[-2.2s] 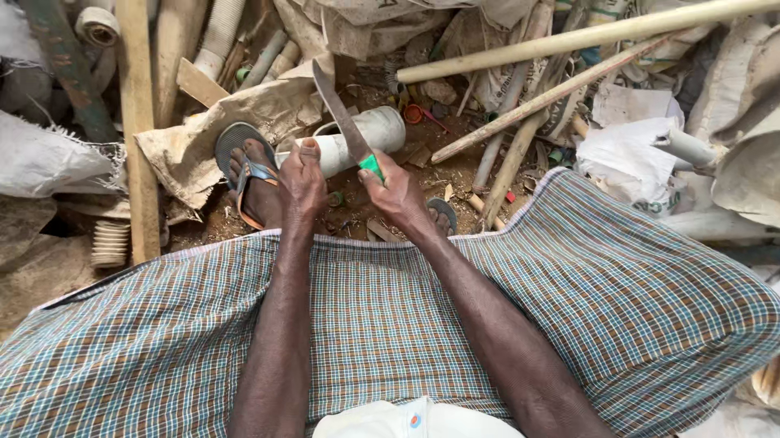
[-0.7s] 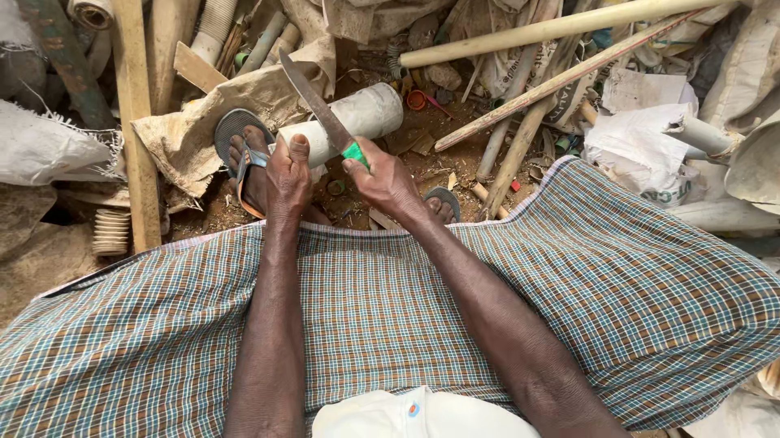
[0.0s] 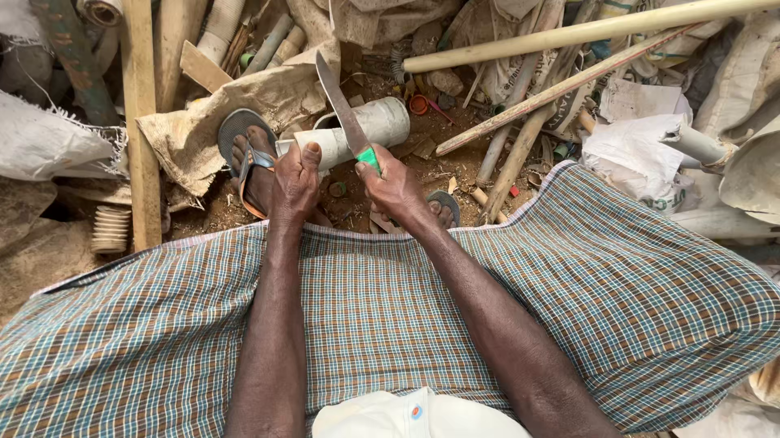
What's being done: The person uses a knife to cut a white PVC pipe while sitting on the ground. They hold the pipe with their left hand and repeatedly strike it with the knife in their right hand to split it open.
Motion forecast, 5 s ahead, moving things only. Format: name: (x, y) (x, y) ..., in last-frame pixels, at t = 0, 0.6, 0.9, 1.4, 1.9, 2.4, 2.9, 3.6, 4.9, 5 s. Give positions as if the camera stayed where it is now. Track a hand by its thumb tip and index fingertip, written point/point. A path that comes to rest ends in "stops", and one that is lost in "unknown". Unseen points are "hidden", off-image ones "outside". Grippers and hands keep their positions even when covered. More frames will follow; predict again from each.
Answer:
knife with green handle: (349, 122) (339, 125) (342, 124) (354, 127) (362, 129) (351, 123) (357, 120) (367, 122) (366, 75) (321, 136)
white Y-shaped PVC pipe fitting: (347, 134) (348, 134) (349, 133) (348, 139) (356, 141) (355, 136) (358, 133) (353, 124) (323, 114) (323, 114)
left hand: (316, 144)/(319, 157) (314, 143)/(315, 158) (320, 142)/(318, 158) (339, 160)/(337, 166) (350, 164)/(341, 169) (346, 154)/(340, 164) (346, 148)/(339, 160) (325, 138)/(323, 144) (280, 137)/(285, 137) (273, 138)/(261, 141)
right hand: (363, 166)/(366, 147) (352, 171)/(357, 146) (360, 171)/(371, 139) (378, 170)/(383, 144) (383, 164)/(389, 135) (380, 169)/(386, 138) (375, 162)/(384, 128) (377, 172)/(378, 147) (366, 143)/(383, 110) (340, 184)/(339, 152)

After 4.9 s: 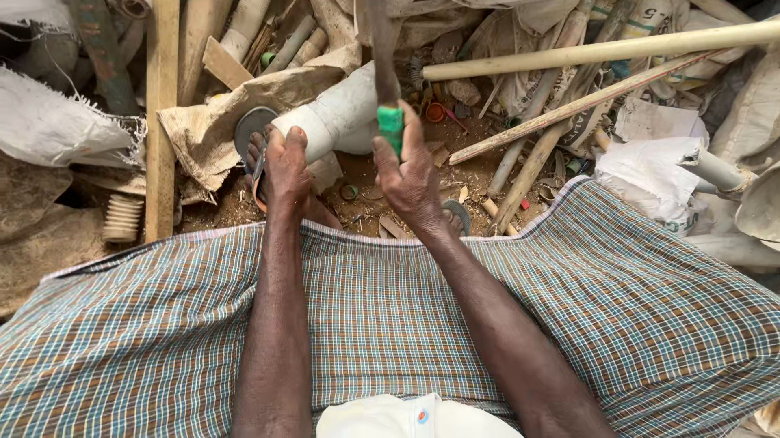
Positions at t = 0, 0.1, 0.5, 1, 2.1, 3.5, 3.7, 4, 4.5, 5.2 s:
knife with green handle: (385, 75) (336, 134) (350, 107) (325, 135) (350, 99) (407, 108) (400, 113) (388, 107) (368, 118) (367, 122)
white Y-shaped PVC pipe fitting: (339, 112) (339, 111) (333, 110) (327, 112) (347, 112) (385, 126) (381, 133) (377, 125) (369, 125) (370, 132)
left hand: (296, 133)/(299, 133) (288, 134)/(275, 136) (290, 136)/(294, 132) (286, 139)/(283, 142) (295, 115)/(304, 124) (366, 143)/(358, 143) (365, 145)/(358, 148) (358, 146)/(352, 153) (350, 148)/(346, 156) (348, 152)/(347, 154)
right hand: (382, 144)/(400, 111) (353, 183)/(354, 151) (362, 164)/(368, 135) (354, 176)/(354, 150) (367, 160)/(373, 141) (412, 145)/(412, 139) (401, 149)/(403, 140) (393, 153)/(397, 136) (392, 159)/(399, 139) (395, 165)/(402, 139)

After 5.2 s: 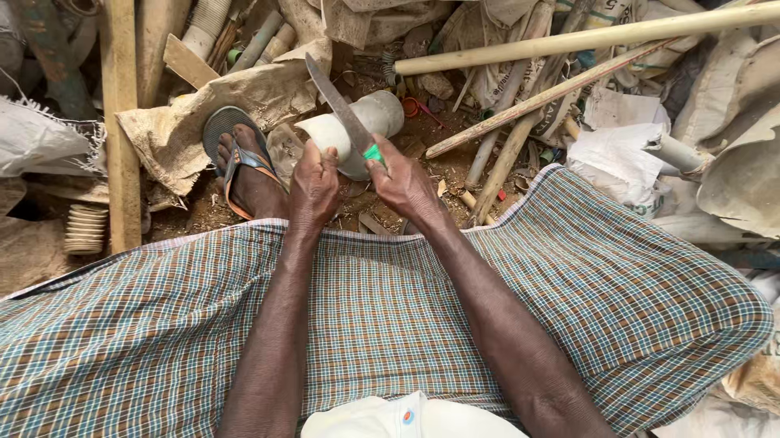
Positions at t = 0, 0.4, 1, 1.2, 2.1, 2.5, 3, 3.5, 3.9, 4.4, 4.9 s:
knife with green handle: (350, 119) (362, 119) (366, 107) (356, 127) (354, 121) (360, 127) (347, 125) (362, 114) (360, 122) (339, 129) (333, 133)
white Y-shaped PVC pipe fitting: (353, 129) (359, 134) (360, 129) (358, 139) (359, 136) (362, 138) (349, 129) (345, 126) (336, 127) (334, 123) (325, 127)
left hand: (333, 149)/(332, 152) (338, 152)/(336, 155) (341, 158)/(340, 166) (343, 157)/(340, 160) (341, 161)/(343, 159) (343, 159)/(340, 160) (330, 149)/(326, 148) (321, 145)/(317, 146) (304, 139)/(305, 151) (312, 151)/(303, 159) (299, 150)/(293, 165)
right hand: (380, 161)/(385, 135) (381, 157)/(386, 134) (382, 155)/(382, 133) (391, 140)/(382, 134) (385, 152)/(391, 134) (389, 153)/(388, 133) (383, 163)/(385, 137) (379, 158)/(379, 135) (365, 169)/(362, 144) (363, 168)/(366, 144) (362, 180)/(370, 157)

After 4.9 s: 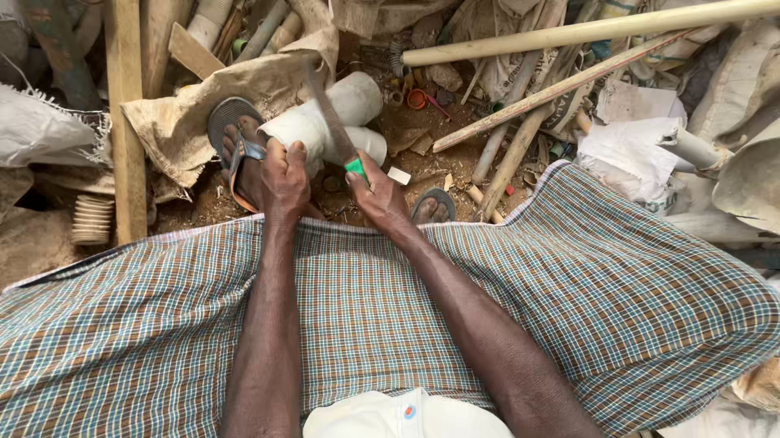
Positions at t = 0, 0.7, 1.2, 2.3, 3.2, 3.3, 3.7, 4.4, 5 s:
knife with green handle: (335, 128) (364, 133) (337, 148) (328, 125) (327, 125) (349, 114) (331, 126) (329, 132) (323, 132)
white Y-shaped PVC pipe fitting: (327, 122) (329, 131) (320, 134) (325, 129) (330, 136) stops
left hand: (301, 145)/(295, 160) (299, 142)/(299, 153) (281, 131)/(286, 148) (294, 134)/(300, 151) (312, 144)/(312, 153) (325, 150)/(321, 147) (315, 142)/(308, 151) (298, 145)/(297, 154) (287, 145)/(298, 151)
right hand: (365, 175)/(372, 152) (370, 176)/(372, 151) (370, 181)/(377, 158) (355, 174)/(354, 153) (361, 156)/(366, 133) (365, 159)/(372, 136) (352, 169)/(360, 137) (353, 179)/(351, 166) (348, 174)/(351, 153)

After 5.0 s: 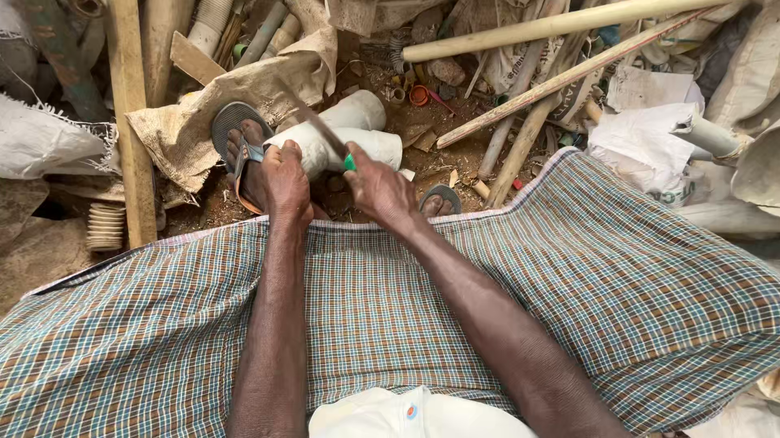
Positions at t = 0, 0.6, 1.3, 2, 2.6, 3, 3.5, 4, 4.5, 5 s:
knife with green handle: (325, 131) (325, 140) (375, 124) (349, 138) (314, 161) (311, 158) (318, 154) (308, 149) (359, 142) (360, 151)
white Y-shaped PVC pipe fitting: (334, 136) (336, 140) (345, 137) (354, 139) (340, 135) (339, 132) (339, 123) (339, 125) (338, 129) (338, 136)
left hand: (290, 145)/(300, 151) (291, 143)/(303, 143) (315, 146)/(322, 154) (298, 136)/(318, 139) (277, 141)/(307, 138) (279, 139)/(306, 137) (287, 139)/(309, 141) (277, 140)/(308, 135) (292, 140)/(305, 132) (278, 143)/(289, 139)
right hand: (351, 173)/(354, 152) (351, 181)/(355, 147) (382, 174)/(385, 145) (356, 189)/(366, 152) (337, 208)/(338, 169) (335, 210)/(334, 169) (348, 197)/(348, 161) (335, 201)/(333, 163) (371, 183)/(370, 142) (366, 189)/(365, 152)

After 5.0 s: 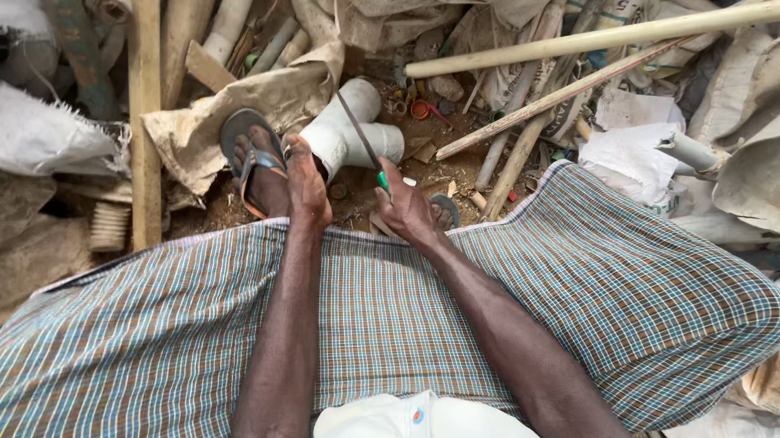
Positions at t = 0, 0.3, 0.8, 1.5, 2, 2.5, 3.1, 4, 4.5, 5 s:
knife with green handle: (367, 146) (325, 145) (349, 130) (320, 138) (336, 128) (321, 134) (344, 127) (352, 132) (342, 133) (338, 146)
left hand: (287, 133)/(296, 132) (285, 134)/(300, 130) (303, 130)/(304, 123) (288, 135)/(305, 124) (294, 136)/(300, 126) (283, 141)/(305, 127) (286, 132)/(305, 122) (301, 138)/(315, 137) (293, 131)/(304, 130) (291, 133)/(310, 128)
right hand: (371, 184)/(373, 147) (348, 181)/(347, 141) (375, 167)/(367, 151) (357, 165)/(357, 157) (362, 163)/(366, 155) (350, 167)/(351, 156) (361, 165)/(362, 140) (363, 173)/(363, 156) (359, 179)/(363, 170) (356, 185)/(356, 163)

